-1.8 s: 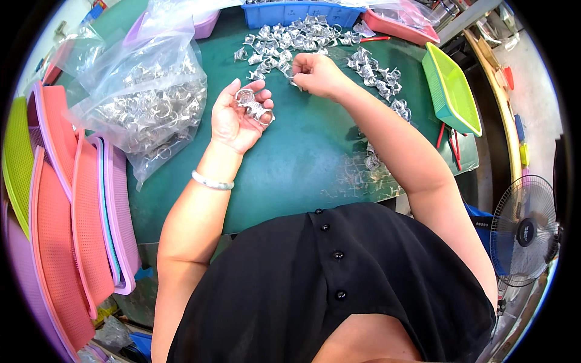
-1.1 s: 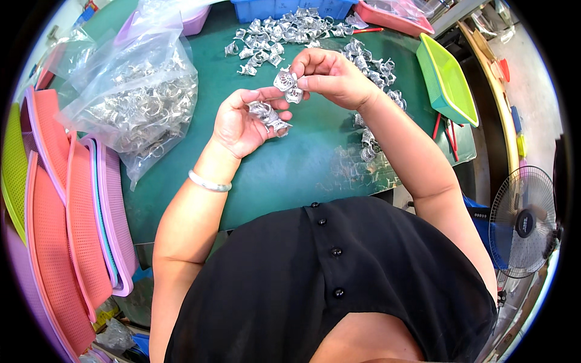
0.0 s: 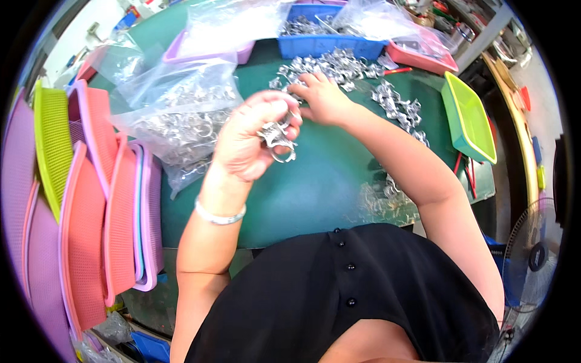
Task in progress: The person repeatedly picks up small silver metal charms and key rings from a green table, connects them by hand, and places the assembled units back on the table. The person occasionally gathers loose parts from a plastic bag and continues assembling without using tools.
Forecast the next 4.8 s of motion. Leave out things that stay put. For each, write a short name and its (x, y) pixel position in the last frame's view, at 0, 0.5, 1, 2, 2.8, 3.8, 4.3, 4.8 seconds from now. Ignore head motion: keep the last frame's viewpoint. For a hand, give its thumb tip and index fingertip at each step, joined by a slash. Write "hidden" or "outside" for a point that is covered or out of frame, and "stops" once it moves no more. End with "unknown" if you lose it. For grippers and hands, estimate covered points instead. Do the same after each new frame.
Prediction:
pile of silver charms: (325, 68) (325, 68) (323, 71) (332, 121) stops
silver filigree charm: hidden hidden hidden (321, 158) (331, 180) (306, 148) (273, 162) (293, 172)
silver filigree charm: hidden hidden hidden hidden (352, 179) (341, 165) (349, 169) (350, 172)
silver filigree charm: hidden hidden hidden (306, 163) hidden (309, 177) stops
left hand: (276, 103)/(288, 103) (174, 74)/(166, 75) (307, 75)/(294, 60) (303, 170)/(302, 160) (324, 190)/(329, 174) (303, 156)/(316, 138) (293, 168)/(298, 143) (298, 180)/(302, 168)
right hand: (301, 112)/(291, 88) (329, 123)/(317, 108) (323, 69)/(326, 59) (329, 159)/(328, 155) (348, 183)/(340, 161) (341, 175)/(342, 155) (351, 178)/(350, 159) (353, 182)/(351, 162)

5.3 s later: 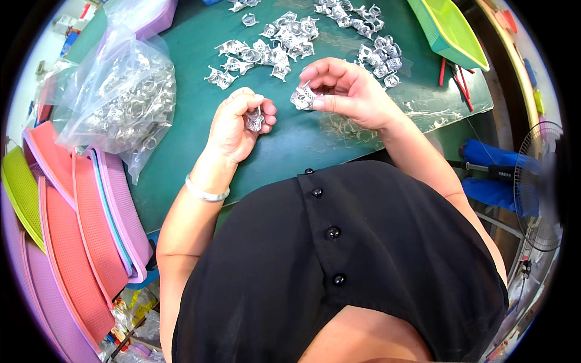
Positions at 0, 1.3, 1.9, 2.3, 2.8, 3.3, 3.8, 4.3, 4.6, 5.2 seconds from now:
pile of silver charms: (271, 48) (271, 48) (271, 48) (271, 48) (271, 48) (271, 48) (271, 48) (271, 48) (271, 48) (250, 54)
silver filigree charm: (255, 120) (300, 131) (293, 133) (283, 131) (271, 122) (271, 123) (273, 123) (276, 124) (273, 127) hidden
silver filigree charm: (303, 98) (320, 104) (304, 111) (290, 109) (275, 101) (276, 102) (279, 96) (281, 95) (271, 106) hidden
silver filigree charm: hidden (312, 70) (312, 70) (312, 70) (312, 70) (317, 78) (308, 98) (299, 81) (279, 95) hidden
left hand: (257, 94)/(252, 104) (293, 81)/(325, 98) (287, 83)/(315, 88) (287, 92)/(299, 87) (271, 92)/(283, 81) (271, 93)/(285, 81) (263, 74)/(287, 77) (261, 72)/(285, 76) (260, 75)/(279, 75) (90, 73)/(85, 67)
right hand: (315, 106)/(301, 80) (328, 113)/(315, 80) (316, 64)/(311, 48) (315, 54)/(317, 51) (320, 58)/(313, 55) (327, 72)/(321, 69) (318, 80)/(311, 70) (312, 97)/(307, 86) (287, 91)/(274, 77) (242, 60)/(230, 45)

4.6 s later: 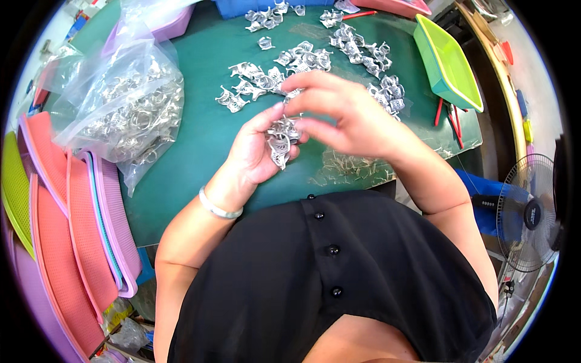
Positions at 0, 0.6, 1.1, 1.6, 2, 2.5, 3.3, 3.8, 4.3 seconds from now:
pile of silver charms: (280, 71) (268, 81) (265, 90) stops
silver filigree charm: hidden (228, 98) (228, 98) (225, 112) (226, 120) (222, 112) (230, 109) (236, 109) (230, 108)
silver filigree charm: hidden hidden hidden hidden hidden (244, 89) (245, 91) (250, 99) (247, 102)
left hand: (275, 104)/(293, 106) (99, 67)/(95, 59) (218, 98)/(213, 84) (214, 117)/(219, 112) (230, 129)/(224, 120) (231, 121)/(219, 98) (210, 98)/(232, 93) (220, 104)/(234, 97) (211, 101)/(227, 95)
right hand: (303, 126)/(294, 111) (255, 83)/(244, 65) (253, 83)/(244, 75) (250, 86)/(250, 82) (251, 87)/(251, 82) (249, 88)/(249, 84) (248, 87)/(239, 82) (255, 94)/(243, 91) (255, 95)/(238, 90)

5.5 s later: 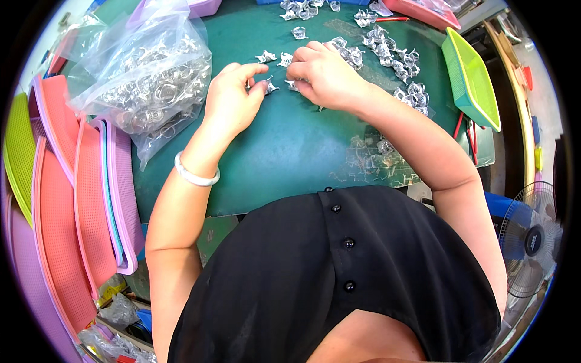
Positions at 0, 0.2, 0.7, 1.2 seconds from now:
silver filigree charm: (266, 57) (266, 57) (285, 66) (303, 71)
silver filigree charm: (285, 60) (285, 60) (317, 69) (319, 75)
left hand: (262, 85)/(263, 70) (275, 80)/(277, 65) (276, 64)/(275, 60) (289, 72)/(291, 62)
right hand: (299, 85)/(292, 75) (308, 76)/(303, 69) (324, 68)/(320, 64) (330, 73)/(324, 65)

